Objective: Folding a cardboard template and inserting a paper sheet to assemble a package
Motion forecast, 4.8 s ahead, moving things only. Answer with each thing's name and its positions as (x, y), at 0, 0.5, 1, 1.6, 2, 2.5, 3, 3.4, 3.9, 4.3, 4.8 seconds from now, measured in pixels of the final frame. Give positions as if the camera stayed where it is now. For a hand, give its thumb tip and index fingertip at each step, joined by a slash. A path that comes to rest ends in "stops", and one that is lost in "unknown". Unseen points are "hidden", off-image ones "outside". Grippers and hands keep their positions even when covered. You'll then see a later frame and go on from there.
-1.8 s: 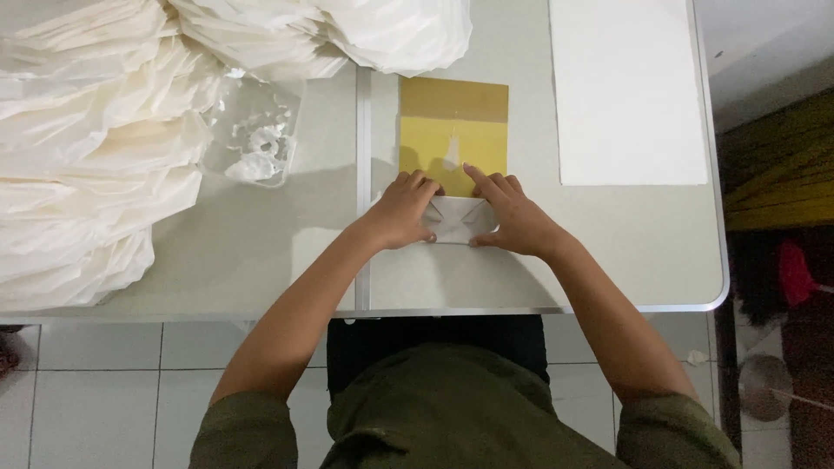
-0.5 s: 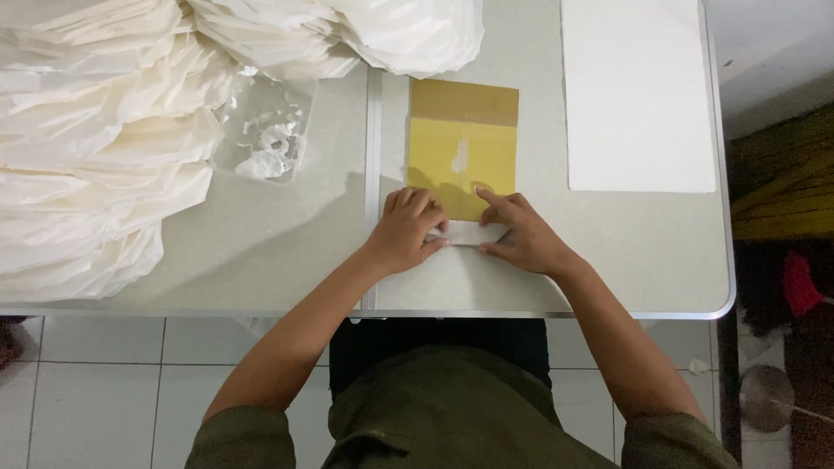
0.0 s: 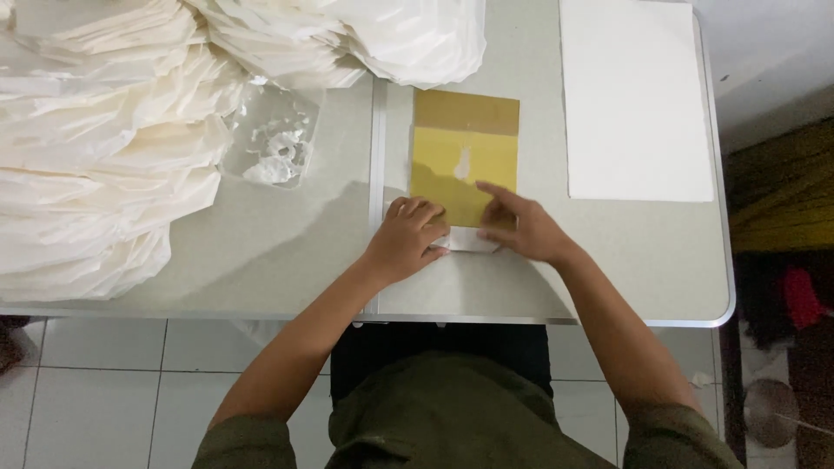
yellow cardboard template: (464, 164) (467, 178) (502, 153) (508, 155) (509, 157) (500, 159) (484, 167) (488, 169) (561, 120) (510, 160) (487, 183)
folded white paper bag: (469, 240) (466, 250) (426, 189) (421, 174) (421, 175) (413, 178) (399, 191) (402, 194) (308, 140) (216, 151) outside
left hand: (446, 249)/(441, 235) (439, 252)/(436, 245) (418, 204)/(407, 175) (413, 178)/(409, 168) (413, 179)/(402, 156) (406, 182)/(397, 167) (395, 193)/(390, 210) (396, 197)/(393, 212) (254, 185)/(249, 210) (140, 182)/(133, 197) (80, 25)/outside
right hand: (481, 237)/(478, 187) (472, 129)/(489, 70) (567, 119)/(623, 103) (585, 120)/(639, 104) (582, 116)/(637, 102) (578, 122)/(620, 107) (558, 125)/(599, 105) (568, 125)/(601, 104) (657, 116)/(692, 105) (584, 119)/(620, 97) (545, 130)/(579, 98)

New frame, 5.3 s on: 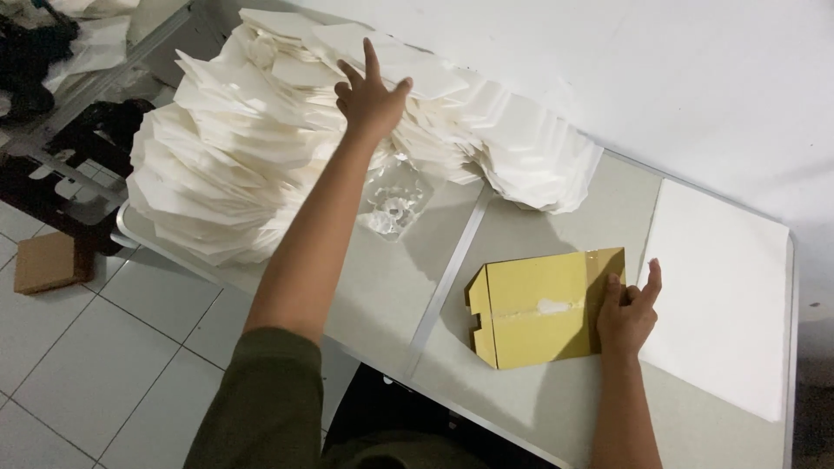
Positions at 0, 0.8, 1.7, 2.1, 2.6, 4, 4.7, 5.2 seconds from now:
yellow cardboard template: (547, 307) (519, 244) (503, 277) (505, 274) (501, 279) (468, 285) (442, 285) (443, 303)
white paper sheet: (717, 297) (717, 297) (717, 297) (717, 297) (717, 297) (717, 289) (708, 296) (683, 303)
left hand: (408, 80)/(365, 40) (461, 270)/(459, 254) (451, 327)/(434, 286) (471, 336)/(466, 290) (490, 342)/(471, 276) (446, 364)/(453, 312) (441, 344)/(420, 290) (433, 326)/(405, 267)
right hand: (617, 277)/(654, 262) (622, 289)/(686, 281) (562, 290)/(593, 257) (558, 290)/(584, 260) (555, 294)/(584, 258) (635, 335)/(660, 310) (660, 341)/(677, 320) (620, 349)/(629, 328)

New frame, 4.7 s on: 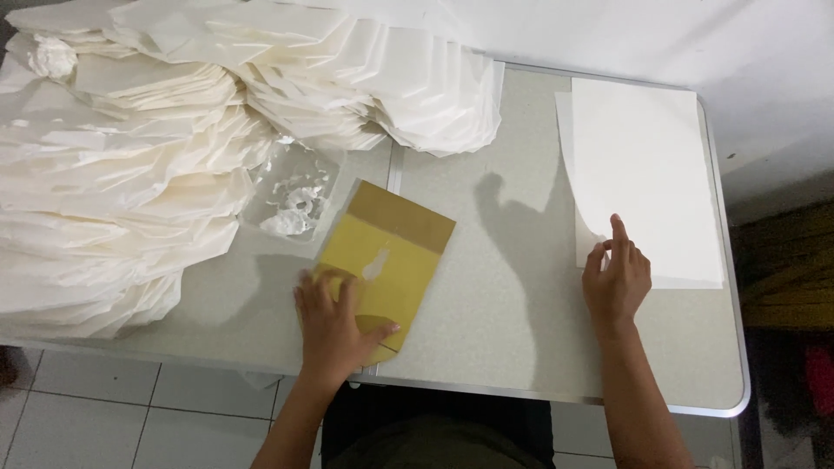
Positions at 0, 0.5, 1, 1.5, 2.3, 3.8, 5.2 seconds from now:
yellow cardboard template: (378, 267) (384, 286) (356, 285) (326, 279) (351, 282) (451, 260) (452, 249)
white paper sheet: (636, 189) (614, 206) (503, 243) (499, 255) (452, 300) stops
left hand: (396, 328)/(356, 281) (380, 314)/(329, 263) (334, 290)/(301, 279) (306, 285)/(280, 289) (302, 297)/(304, 304) (429, 348)/(403, 270) (426, 330)/(401, 271)
right hand: (603, 245)/(614, 221) (569, 268)/(572, 246) (490, 337)/(468, 317) (494, 317)/(508, 277) (488, 349)/(488, 292) (488, 350)/(502, 292) (515, 226)/(563, 188)

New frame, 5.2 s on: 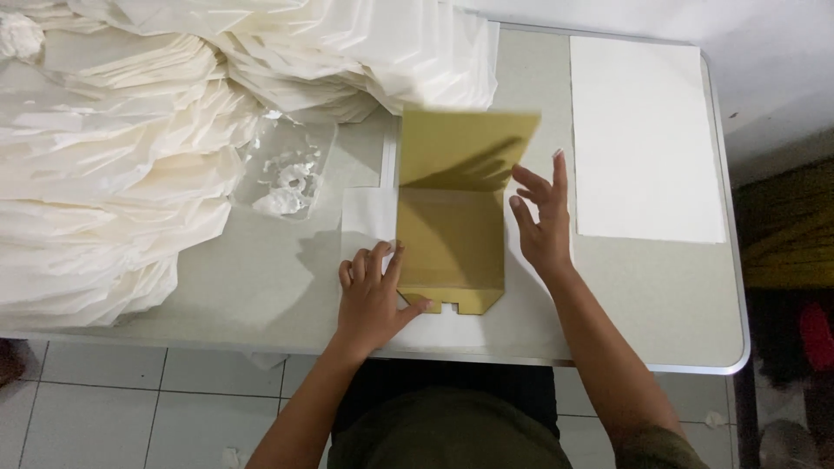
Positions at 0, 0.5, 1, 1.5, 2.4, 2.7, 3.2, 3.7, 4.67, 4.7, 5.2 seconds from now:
yellow cardboard template: (452, 221) (451, 208) stops
right hand: (516, 195)/(564, 153) (502, 264)/(513, 225) (501, 290)/(506, 254) (490, 304)/(500, 255) (489, 309)/(500, 251) (489, 310)/(502, 252) (492, 302)/(505, 252) (489, 312)/(503, 255) stops

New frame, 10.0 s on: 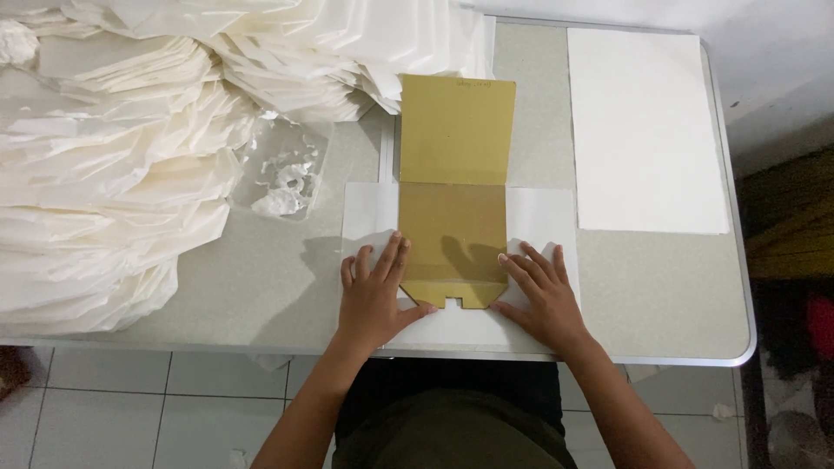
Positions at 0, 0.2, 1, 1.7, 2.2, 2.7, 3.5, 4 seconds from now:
left hand: (432, 306)/(407, 242) (432, 307)/(406, 243) (433, 306)/(405, 243) (434, 310)/(406, 245) (405, 239)/(406, 215) (405, 241)/(380, 185) (376, 238)/(339, 213) (420, 255)/(425, 247)
right hand: (492, 303)/(497, 258) (492, 303)/(498, 258) (493, 302)/(497, 257) (476, 309)/(488, 244) stops

